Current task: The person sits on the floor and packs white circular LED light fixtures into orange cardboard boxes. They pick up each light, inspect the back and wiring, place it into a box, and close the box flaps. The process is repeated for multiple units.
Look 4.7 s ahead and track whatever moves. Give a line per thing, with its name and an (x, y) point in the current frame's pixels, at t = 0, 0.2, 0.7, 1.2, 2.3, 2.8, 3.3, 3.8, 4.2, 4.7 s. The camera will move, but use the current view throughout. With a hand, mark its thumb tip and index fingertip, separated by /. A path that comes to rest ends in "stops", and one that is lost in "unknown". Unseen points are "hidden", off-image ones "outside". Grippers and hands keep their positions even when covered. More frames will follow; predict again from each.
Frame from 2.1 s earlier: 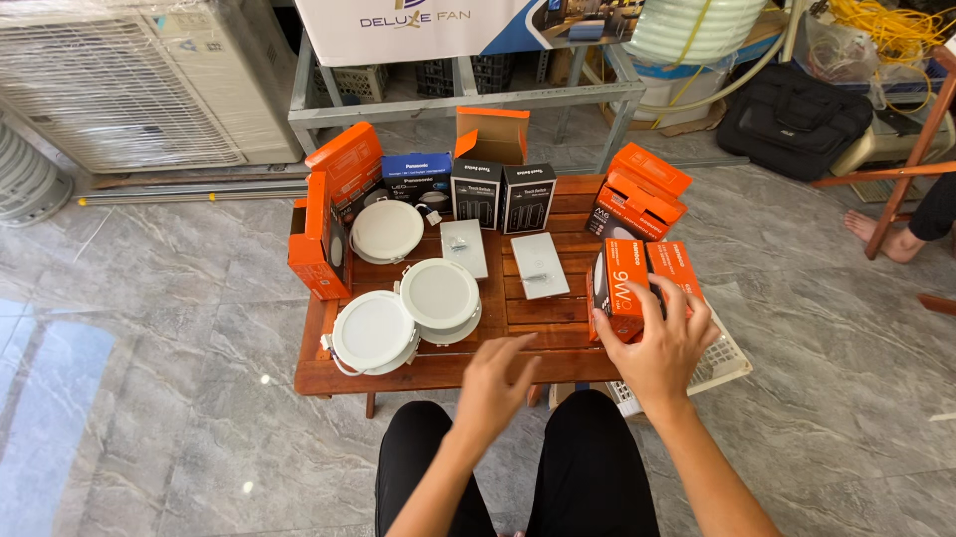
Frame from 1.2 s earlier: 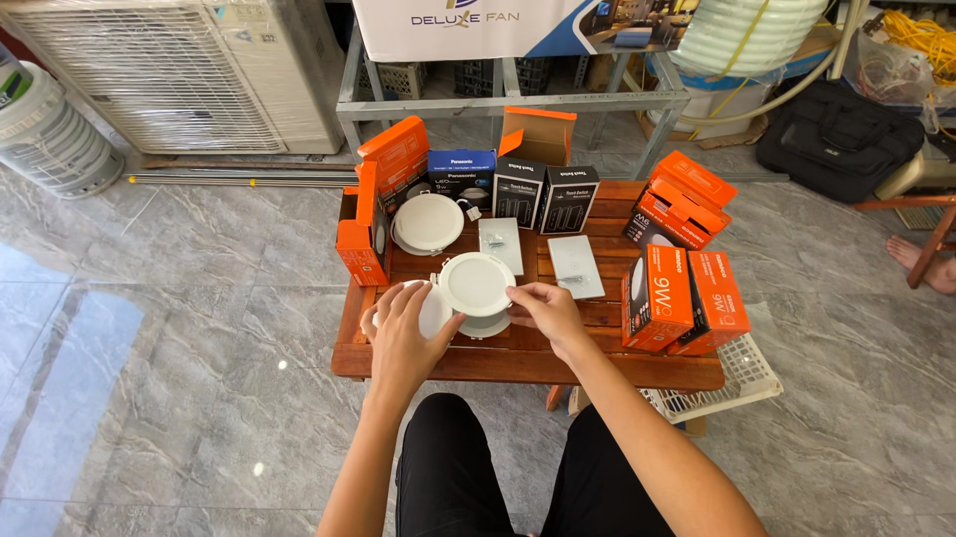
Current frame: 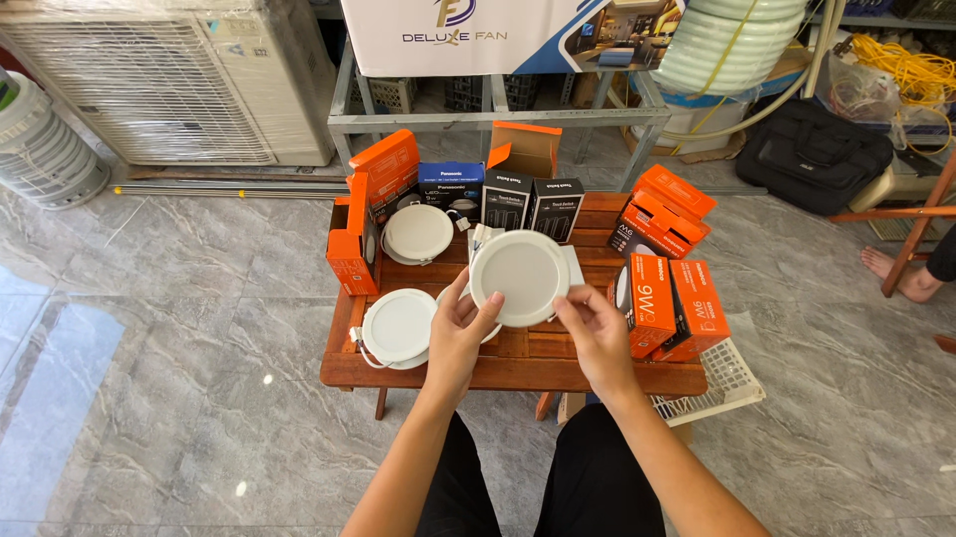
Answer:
white round LED downlight: (518, 277) (527, 305) (544, 323) (537, 325) (535, 316) (553, 308) (574, 299) (558, 303) (528, 296) (521, 298)
left hand: (502, 292)/(468, 266) (507, 315)/(483, 284) (519, 313)/(490, 280) (525, 319)/(522, 298) (519, 308)/(513, 288) (551, 320)/(541, 301) (530, 331)/(510, 343) (519, 311)/(503, 301) (550, 323)/(528, 284) (519, 310)/(515, 292)
right hand: (554, 302)/(551, 302) (557, 336)/(558, 335) (565, 329)/(569, 287) (572, 331)/(570, 298) (577, 321)/(578, 296) (579, 321)/(585, 285) (589, 298)/(591, 270) (570, 308)/(585, 284) (523, 348)/(544, 300) (591, 325)/(618, 302)

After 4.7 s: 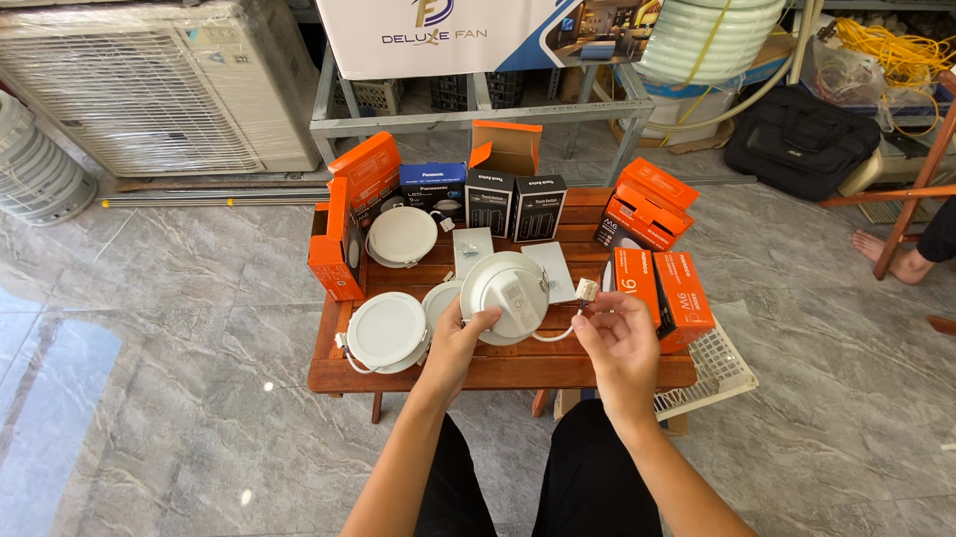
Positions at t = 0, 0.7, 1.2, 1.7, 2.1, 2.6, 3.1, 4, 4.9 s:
white round LED downlight: (503, 297) (512, 321) (526, 306) (532, 302) (531, 303) (530, 301) (536, 299) (509, 289) (542, 312)
left hand: (502, 308)/(499, 290) (496, 301)/(501, 285) (489, 290)/(477, 260) (504, 300)/(499, 271) (496, 294)/(497, 271) (496, 292)/(497, 269) (490, 303)/(490, 272) (520, 308)/(493, 284) (538, 332)/(484, 293)
right hand: (575, 320)/(601, 296) (575, 292)/(552, 281) (558, 319)/(553, 299) (562, 324)/(561, 297) (562, 322)/(560, 298) (563, 318)/(558, 295) (572, 302)/(565, 287) (569, 301)/(564, 293) (557, 289)/(558, 280)

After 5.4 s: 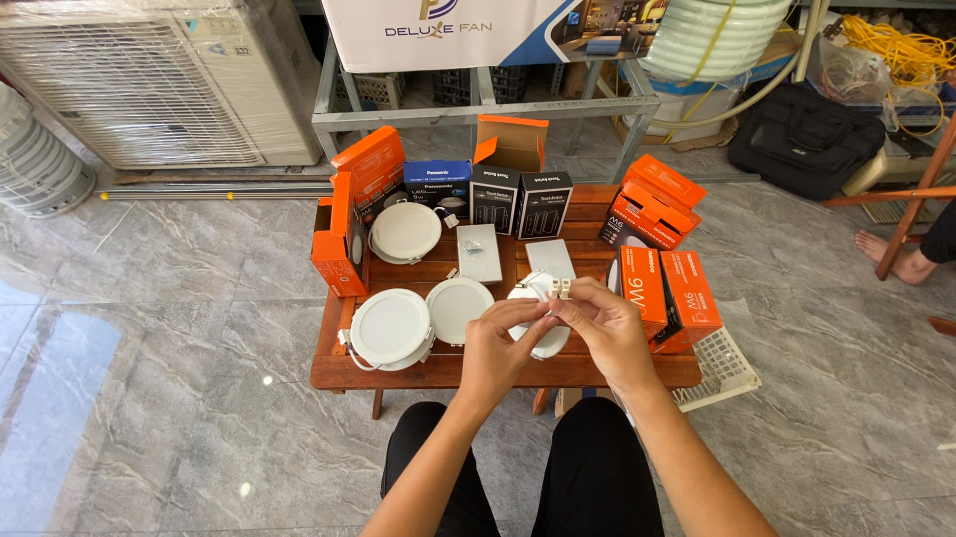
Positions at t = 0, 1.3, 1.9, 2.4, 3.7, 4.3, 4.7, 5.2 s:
white round LED downlight: (539, 316) (546, 312) (548, 351) (550, 355) (532, 381) (543, 340) (538, 349) (536, 349)
left hand: (557, 321)/(551, 311) (554, 317)/(553, 313) (558, 331)/(559, 326) (559, 336)/(564, 330) (556, 337)/(557, 333) (545, 323)/(550, 317) (543, 320)/(548, 315) (510, 293)/(519, 283)
right hand: (551, 301)/(550, 296) (554, 319)/(547, 313) (557, 301)/(555, 290) (564, 297)/(565, 292) (570, 288)/(549, 291) (571, 310)/(541, 299) (566, 307)/(541, 299) (538, 359)/(538, 308)

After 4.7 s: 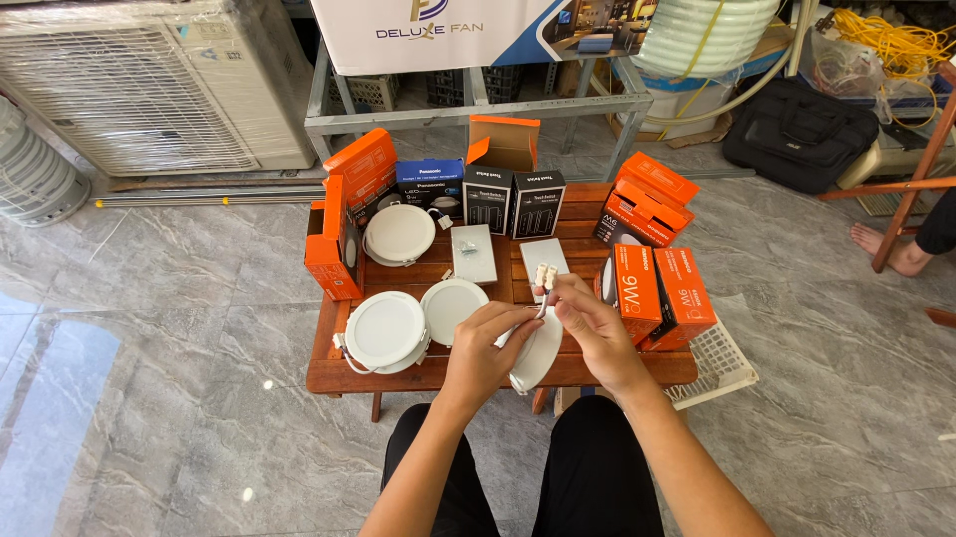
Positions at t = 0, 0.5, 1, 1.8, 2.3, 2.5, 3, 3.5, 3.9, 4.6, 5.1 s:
white round LED downlight: (533, 349) (532, 349) (528, 344) (525, 334) (514, 338) (510, 337) (501, 335) (461, 315) (443, 305) (460, 304) (519, 321)
orange cardboard LED light box: (641, 216) (641, 216) (641, 216) (641, 216) (641, 216) (641, 216) (639, 213) (563, 249) (543, 308) stops
left hand: (538, 320)/(542, 315) (504, 293)/(513, 283) (500, 319)/(519, 269) (530, 323)/(519, 275) (515, 318)/(508, 280) (510, 317)/(502, 279) (499, 314)/(490, 281) (454, 293)/(438, 268) (429, 282)/(417, 262) (442, 278)/(438, 259) (504, 291)/(495, 251)
right hand: (561, 307)/(536, 299) (534, 359)/(533, 308) (527, 358)/(541, 309) (523, 343)/(536, 290) (631, 223)/(642, 208) (671, 224)/(684, 204) (669, 219)/(678, 203) (610, 249)/(614, 234) (577, 308)/(577, 295) (560, 326)/(558, 267) (529, 316)/(528, 259)

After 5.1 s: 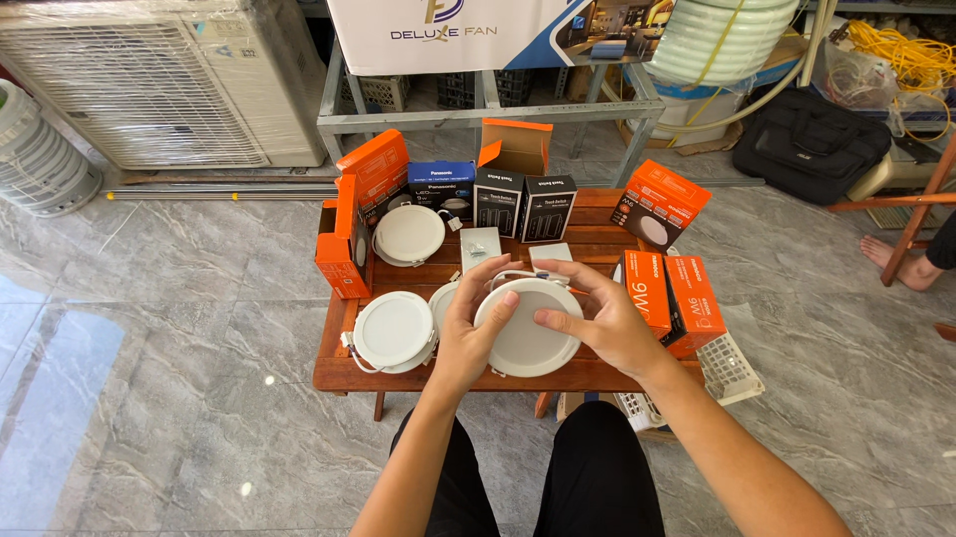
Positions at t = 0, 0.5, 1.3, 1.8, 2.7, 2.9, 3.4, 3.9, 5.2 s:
white round LED downlight: (527, 325) (594, 384) (578, 378) (573, 368) (485, 352) (497, 370) (509, 389) (512, 395) (510, 398)
left hand: (514, 295)/(506, 255) (537, 333)/(540, 287) (532, 299)/(523, 297) (518, 314)/(526, 308) (486, 320)/(488, 288) (515, 346)/(515, 319) (541, 379)/(530, 356) (543, 385)/(530, 363) (542, 387)/(529, 365)
right hand: (538, 320)/(538, 264) (591, 369)/(561, 324) (570, 366)/(550, 305) (567, 358)/(543, 294) (576, 319)/(568, 293) (578, 291)/(567, 271) (588, 275)/(576, 276) (578, 250)/(585, 247) (609, 304)/(603, 293)

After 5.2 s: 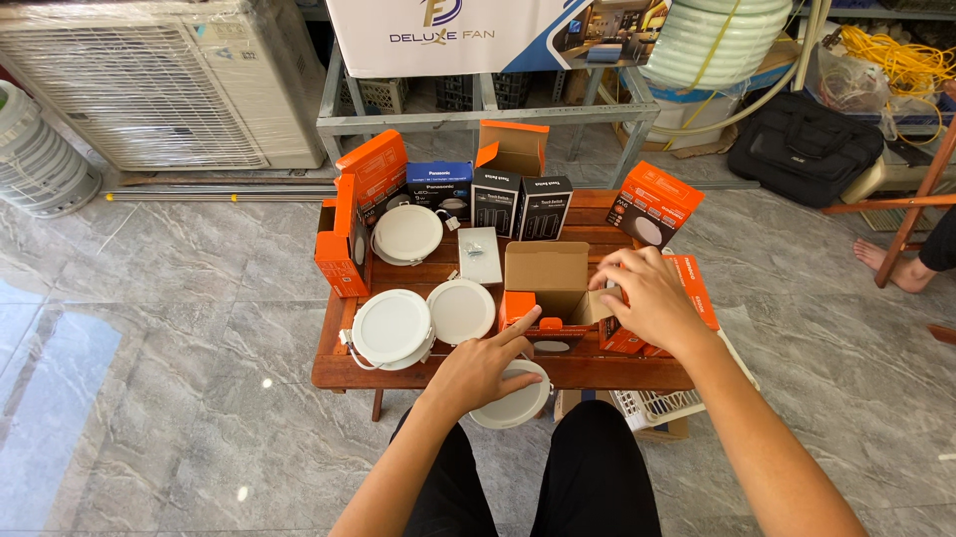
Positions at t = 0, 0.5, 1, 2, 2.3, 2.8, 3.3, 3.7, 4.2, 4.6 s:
white round LED downlight: (506, 392) (506, 389) (507, 391) (576, 284) (579, 283) (578, 286) (557, 296) (548, 306) (543, 311) (538, 313)
left hand: (538, 381)/(525, 359) (537, 376)/(524, 356) (537, 376)/(526, 355) (540, 320)/(522, 300) (534, 313)/(523, 300) (512, 301)/(507, 291) (491, 307)/(503, 283) stops
right hand: (604, 300)/(598, 290) (607, 313)/(602, 310) (586, 305)/(595, 296) (586, 292)/(586, 260) (588, 293)/(593, 263) (586, 298)/(593, 271) (557, 308)/(560, 284) (547, 317)/(544, 292) stops

